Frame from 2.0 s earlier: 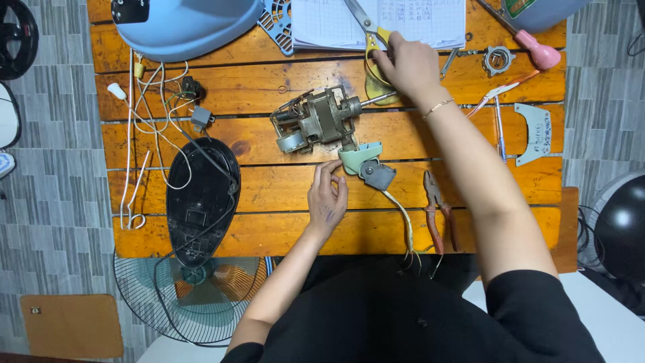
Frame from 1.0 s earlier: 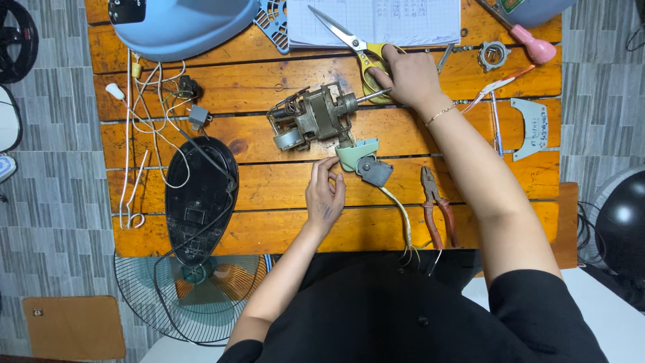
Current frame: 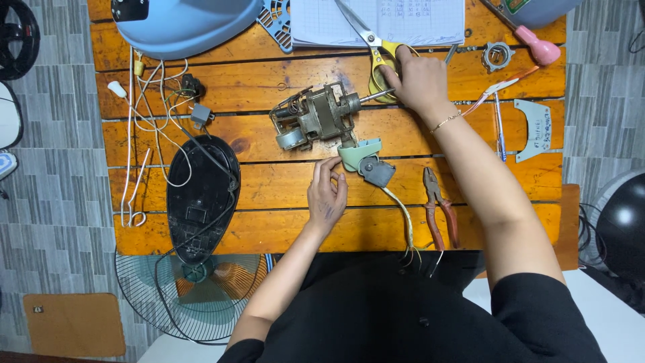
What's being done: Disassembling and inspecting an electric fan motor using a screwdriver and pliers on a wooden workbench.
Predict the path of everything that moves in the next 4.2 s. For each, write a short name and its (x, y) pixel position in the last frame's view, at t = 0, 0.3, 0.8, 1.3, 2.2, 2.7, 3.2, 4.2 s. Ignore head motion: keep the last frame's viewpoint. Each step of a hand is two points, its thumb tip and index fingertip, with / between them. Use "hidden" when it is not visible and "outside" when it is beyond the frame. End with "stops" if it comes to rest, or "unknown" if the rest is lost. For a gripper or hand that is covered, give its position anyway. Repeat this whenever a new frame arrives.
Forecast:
yellow-handled scissors: (376, 44) (377, 39) (373, 28) (373, 19) (375, 8) (373, 24) (365, 46) (363, 40)
right hand: (382, 67)/(404, 62) (381, 60)/(405, 56) (378, 50)/(402, 49) (377, 41)/(401, 39) (376, 26)/(401, 24) (375, 42)/(397, 41) (373, 68)/(394, 58) (371, 61)/(393, 54)

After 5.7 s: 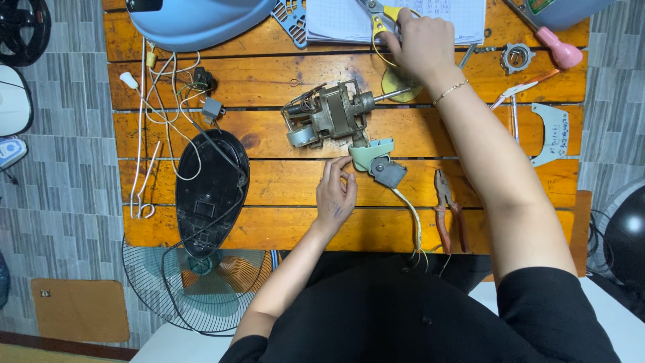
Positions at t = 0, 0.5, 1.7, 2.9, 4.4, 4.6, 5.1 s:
yellow-handled scissors: (379, 13) (379, 9) (437, 89) (416, 171) (451, 234) (444, 234) (441, 187)
fan motor with green neck bracket: (335, 115) (335, 115) (335, 115) (335, 115) (335, 115) (335, 115) (334, 131)
left hand: (351, 174)/(350, 159) (352, 174)/(350, 159) (347, 175)/(347, 160) (347, 175)/(344, 159) (350, 169)/(340, 149) (351, 163)/(339, 142) (365, 152)/(350, 137)
right hand: (382, 33)/(406, 26) (379, 25)/(405, 19) (441, 113)/(453, 121) (414, 204)/(401, 199) (462, 257)/(452, 267) (447, 257)/(447, 262) (440, 211)/(465, 216)

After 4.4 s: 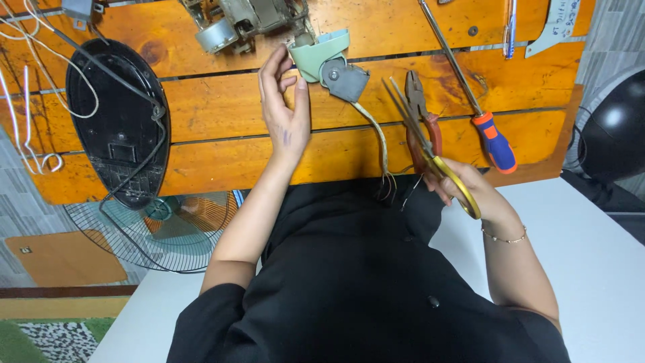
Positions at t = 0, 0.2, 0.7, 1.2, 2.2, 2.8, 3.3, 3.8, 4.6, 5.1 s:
yellow-handled scissors: (430, 153) (423, 152) (420, 92) (419, 25) stops
fan motor with green neck bracket: (270, 20) (270, 20) (269, 20) (269, 14) (244, 24) (200, 49) (201, 68) (211, 66) (276, 43) (273, 60)
blue and orange screwdriver handle: (495, 143) (495, 143) (495, 143) (495, 143) (495, 143) (495, 143) (495, 143) (495, 143) (527, 159) (537, 202)
metal screwdriver shaft: (450, 56) (450, 56) (450, 56) (450, 56) (450, 56) (450, 56) (450, 56) (450, 56) (484, 82) (399, 159)
left hand: (299, 78)/(282, 50) (298, 68)/(280, 39) (317, 50)/(297, 30) (304, 59)/(288, 31) (294, 54)/(301, 32) (241, 93)/(248, 73) (232, 102)/(250, 56) (257, 110)/(269, 68) (268, 84)/(298, 82) (270, 124)/(292, 81)
right hand: (443, 179)/(430, 189) (425, 178)/(426, 183) (418, 124)/(449, 128) (398, 64)/(406, 58) (320, 124)/(330, 101) (414, 161)/(436, 128) (517, 61)/(530, 47) (505, 43)/(509, 14) (509, 160)/(532, 159) (527, 222)/(508, 171)

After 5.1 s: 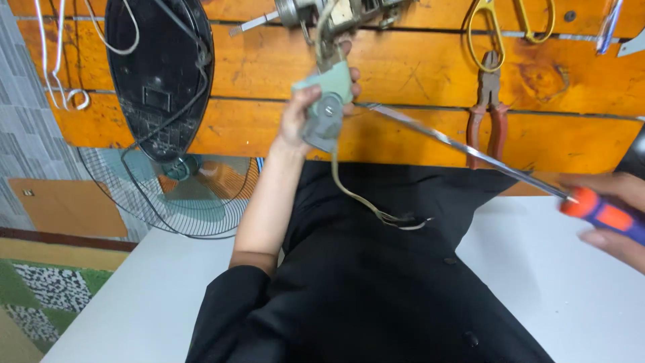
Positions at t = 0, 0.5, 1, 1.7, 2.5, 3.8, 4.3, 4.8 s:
blue and orange screwdriver handle: (607, 216) (549, 197) (546, 211) (499, 244) (544, 234) hidden hidden (529, 223)
metal screwdriver shaft: (464, 148) (415, 144) (418, 150) (390, 166) (423, 165) hidden hidden (412, 162)
left hand: (321, 92)/(348, 48) (309, 96)/(342, 55) (318, 95)/(338, 65) (325, 99)/(344, 60) (320, 93)/(339, 62) (314, 98)/(330, 74) stops
right hand: (580, 236)/(566, 180) (542, 210)/(517, 150) (518, 216)/(528, 159) (530, 256)/(482, 220) (554, 237)/(500, 240) unknown

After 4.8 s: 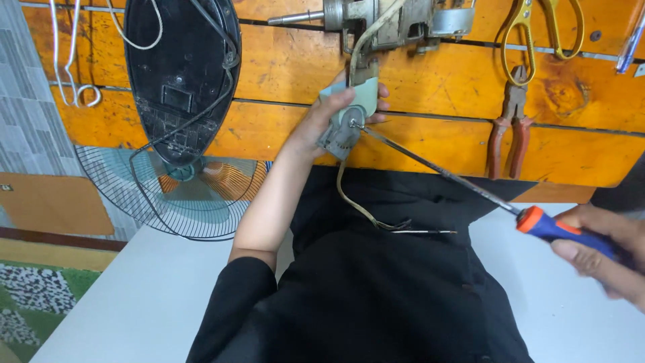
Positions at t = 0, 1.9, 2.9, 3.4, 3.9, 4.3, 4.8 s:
fan motor with green neck bracket: (388, 28) (377, 31) (380, 34) (380, 28) (375, 20) (387, 11) (387, 11)
blue and orange screwdriver handle: (564, 235) hidden hidden hidden (590, 180) (442, 173) (471, 182)
metal screwdriver shaft: (439, 169) hidden hidden hidden (492, 58) (346, 61) (314, 39)
left hand: (353, 92)/(371, 78) (336, 79)/(373, 65) (339, 86)/(382, 67) (335, 78)/(379, 66) (322, 80)/(331, 58) (336, 56)/(380, 80) outside

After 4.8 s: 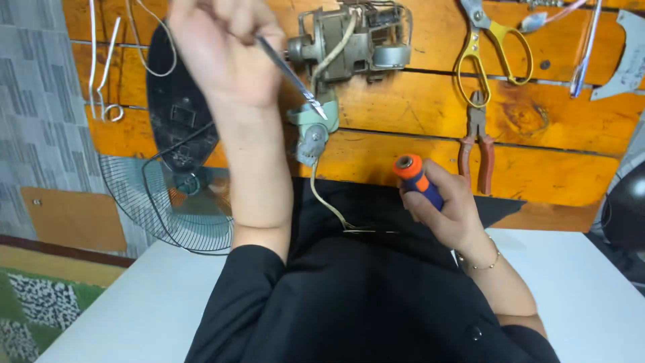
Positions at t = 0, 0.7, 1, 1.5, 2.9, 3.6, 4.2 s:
fan motor with green neck bracket: (343, 48) (343, 48) (343, 48) (343, 48) (334, 59) (330, 63) (330, 63)
blue and orange screwdriver handle: (420, 183) (513, 152) (518, 156) (508, 174) (518, 216) (507, 223) (544, 261)
metal screwdriver shaft: (277, 58) (351, 117) (347, 123) (336, 131) (411, 170) (403, 169) (418, 181)
left hand: outside/(202, 13) (382, 118)/(353, 129) (386, 122)/(349, 133) (375, 125)/(352, 142) (295, 110)/(308, 100) (304, 116)/(312, 102) (301, 115)/(312, 100)
right hand: (405, 190)/(406, 191) (492, 153)/(501, 118) (496, 162)/(504, 127) (491, 180)/(491, 145) (513, 227)/(510, 202) (508, 243)/(502, 201) (566, 295)/(533, 239)

